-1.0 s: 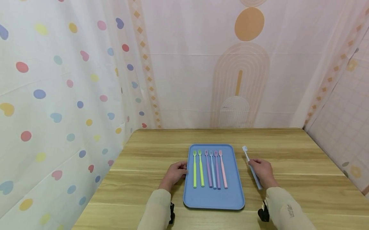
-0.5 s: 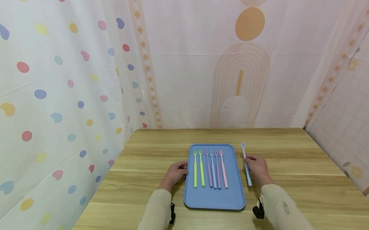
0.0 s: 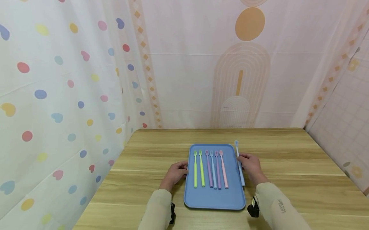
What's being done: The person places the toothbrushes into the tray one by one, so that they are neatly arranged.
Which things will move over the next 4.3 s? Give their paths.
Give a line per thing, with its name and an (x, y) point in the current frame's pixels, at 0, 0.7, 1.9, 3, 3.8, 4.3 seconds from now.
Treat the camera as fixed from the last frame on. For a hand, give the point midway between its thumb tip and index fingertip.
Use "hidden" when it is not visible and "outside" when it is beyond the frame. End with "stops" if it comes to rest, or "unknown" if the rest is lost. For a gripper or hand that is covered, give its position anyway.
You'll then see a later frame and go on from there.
light blue toothbrush: (239, 164) (233, 163) (231, 166) (230, 167) (230, 167) hidden
right hand: (229, 157) (223, 157) (221, 160) stops

